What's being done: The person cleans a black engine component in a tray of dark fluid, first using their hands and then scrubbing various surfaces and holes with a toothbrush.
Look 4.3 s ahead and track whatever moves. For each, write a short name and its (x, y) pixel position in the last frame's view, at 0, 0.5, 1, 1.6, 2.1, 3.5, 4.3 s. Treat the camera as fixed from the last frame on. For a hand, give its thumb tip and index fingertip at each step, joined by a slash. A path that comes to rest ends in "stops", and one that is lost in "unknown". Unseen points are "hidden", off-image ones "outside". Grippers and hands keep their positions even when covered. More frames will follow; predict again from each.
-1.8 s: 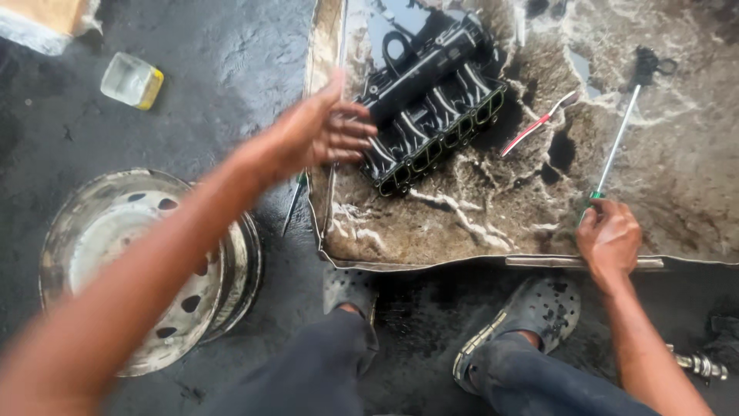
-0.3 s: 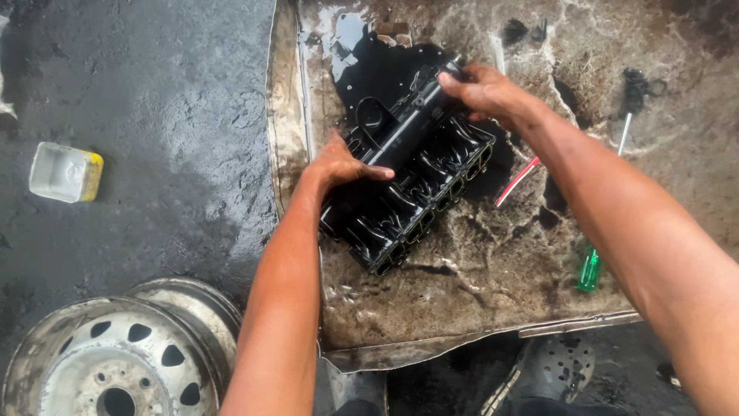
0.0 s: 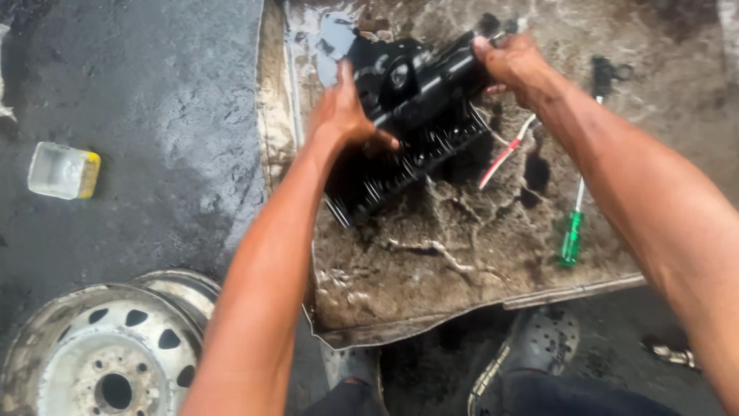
black plastic intake manifold: (413, 125) (408, 79) (386, 79) (392, 114) (395, 130) (393, 107) (379, 147)
left hand: (393, 144)/(337, 65) (383, 114)/outside (370, 113)/outside (367, 134)/(354, 10) (380, 150)/(350, 31) (374, 137)/(341, 46) (381, 142)/(338, 26)
right hand: (476, 39)/(480, 55) (520, 11)/(531, 13) (513, 22)/(534, 17) (509, 73)/(510, 74) (506, 88)/(518, 78) (662, 214)/(660, 195) (645, 228)/(634, 208)

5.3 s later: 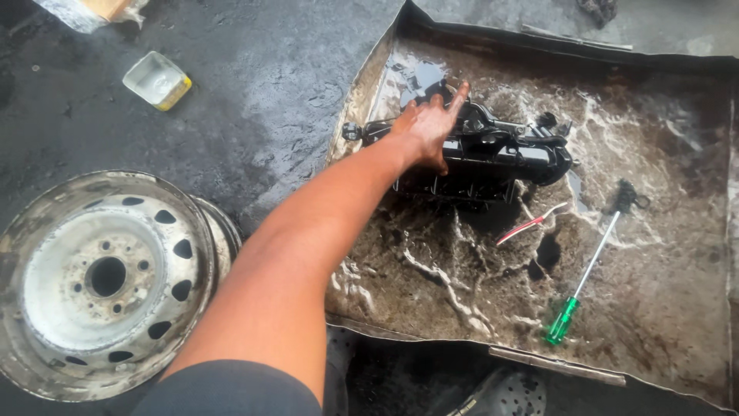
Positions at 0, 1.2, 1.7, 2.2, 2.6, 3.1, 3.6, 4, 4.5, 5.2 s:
black plastic intake manifold: (464, 154) (466, 159) (480, 207) (456, 242) (453, 256) (461, 251) (460, 253) (459, 251) (452, 253) (466, 249)
black scrubbing rag: hidden hidden (510, 151) (510, 151) (510, 151) (511, 172) (491, 227) (491, 236) (450, 198) (425, 217)
left hand: (443, 175)/(465, 80) (460, 167)/(448, 100) (457, 231)/(438, 198) (427, 253)/(431, 254) (411, 292)/(427, 281) (443, 282)/(429, 264) (430, 258)/(425, 238) (429, 252)/(426, 234) (414, 237)/(410, 214) (414, 239)/(411, 214)
right hand: (641, 252)/(641, 240) (651, 243)/(653, 243) (652, 256)/(651, 247) (619, 245)/(624, 242) (520, 194)/(522, 170) (514, 196)/(510, 182) (511, 259)/(487, 239) (510, 264)/(494, 244) (469, 201)/(462, 194) (446, 209)/(439, 216)

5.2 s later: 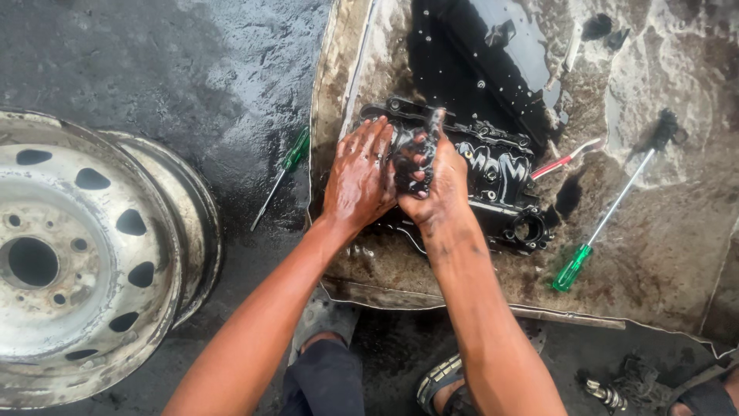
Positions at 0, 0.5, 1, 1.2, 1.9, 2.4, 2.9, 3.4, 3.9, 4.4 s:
red and white toothbrush: (565, 159) (565, 159) (565, 159) (565, 159) (490, 182) (452, 187) (450, 174) (466, 164) (447, 184) (446, 117)
black scrubbing rag: (416, 159) (399, 128) (625, 196) (621, 184) (623, 197) stops
left hand: (387, 161)/(385, 124) (398, 184)/(388, 132) (380, 166)/(379, 126) stops
right hand: (436, 126)/(427, 140) (418, 88)/(402, 110) (608, 191)/(602, 197) (597, 190)/(593, 190) (519, 208)/(505, 198) (495, 212)/(448, 180) (479, 200)/(452, 166) (495, 195)/(464, 159) (481, 204)/(464, 187) (491, 134)/(449, 118)

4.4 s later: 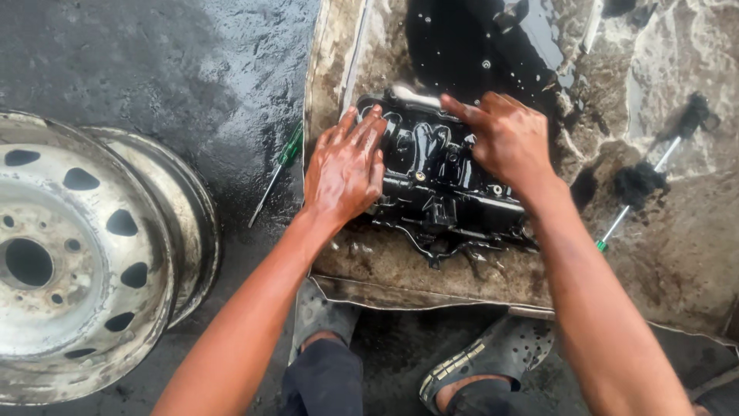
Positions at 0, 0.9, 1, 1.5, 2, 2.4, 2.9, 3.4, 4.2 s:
red and white toothbrush: (442, 105) (436, 112) (463, 121) (415, 105) (426, 118) (535, 145) (526, 140) (538, 166) (549, 193)
left hand: (373, 158)/(381, 123) (370, 159)/(378, 128) (372, 160)/(379, 129) (374, 160)/(378, 124) (373, 160)/(375, 124) (375, 159)/(375, 124) (375, 160)/(378, 130) (368, 163)/(372, 134) (360, 157)/(366, 129)
right hand: (491, 123)/(445, 106) (488, 131)/(437, 110) (510, 136)/(467, 116) (464, 119)/(419, 101) (462, 151)/(426, 116) (576, 164)/(536, 139) (571, 158)/(524, 139) (567, 187)/(535, 157) (572, 209)/(547, 196)

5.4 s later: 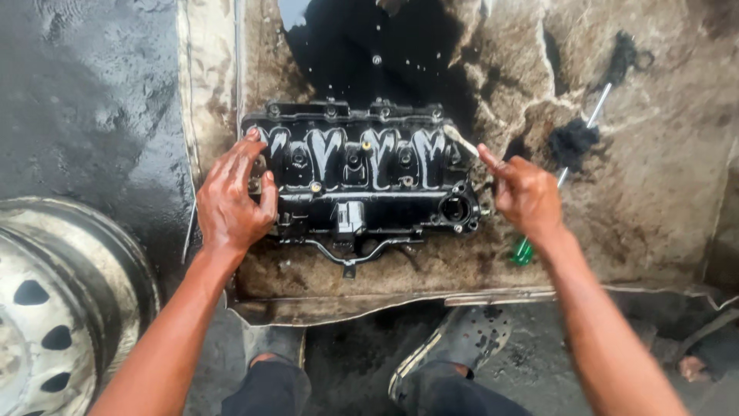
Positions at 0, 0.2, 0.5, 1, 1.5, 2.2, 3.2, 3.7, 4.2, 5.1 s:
red and white toothbrush: (479, 154) (487, 189) (480, 188) (489, 162) (450, 224) (371, 220) (423, 194) (419, 188) (382, 186) (372, 186)
right hand: (509, 173)/(483, 149) (520, 203)/(488, 180) (513, 207)/(483, 181) (521, 169)/(493, 160) (463, 278)/(457, 216) (400, 271)/(386, 211) (443, 241)/(426, 186) (436, 239)/(423, 177) (415, 219)/(378, 172) (397, 214)/(369, 180)

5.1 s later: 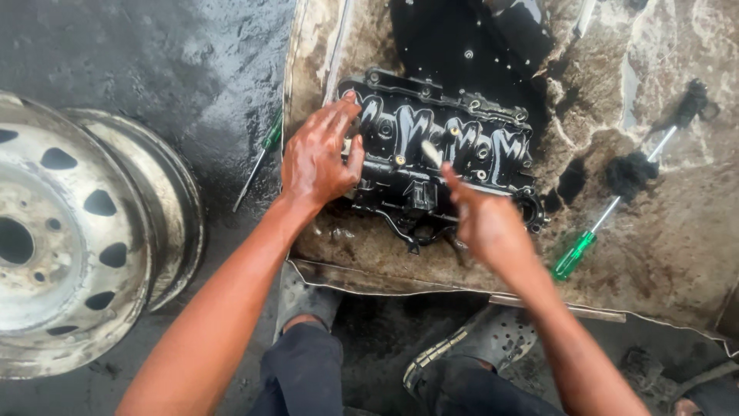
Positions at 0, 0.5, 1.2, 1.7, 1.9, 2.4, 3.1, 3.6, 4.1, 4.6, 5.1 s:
red and white toothbrush: (446, 170) (400, 142) (405, 148) (398, 112) (395, 121) (377, 103) (383, 98) (365, 113) (376, 133) (398, 118) (412, 115)
left hand: (354, 138)/(356, 106) (352, 138)/(349, 108) (350, 138)/(347, 111) (346, 141)/(346, 114) (346, 141)/(344, 113) (344, 142)/(339, 116) (342, 139)/(337, 116) (341, 139)/(335, 119) (347, 139)/(322, 112) stops
right hand: (465, 200)/(444, 164) (443, 171)/(399, 137) (442, 135)/(408, 141) (435, 106)/(408, 106) (433, 114)/(399, 110) (414, 112)/(379, 94) (425, 128)/(388, 95) (404, 131)/(373, 101) (418, 147)/(379, 116) (433, 140)/(399, 112) (444, 130)/(415, 115)

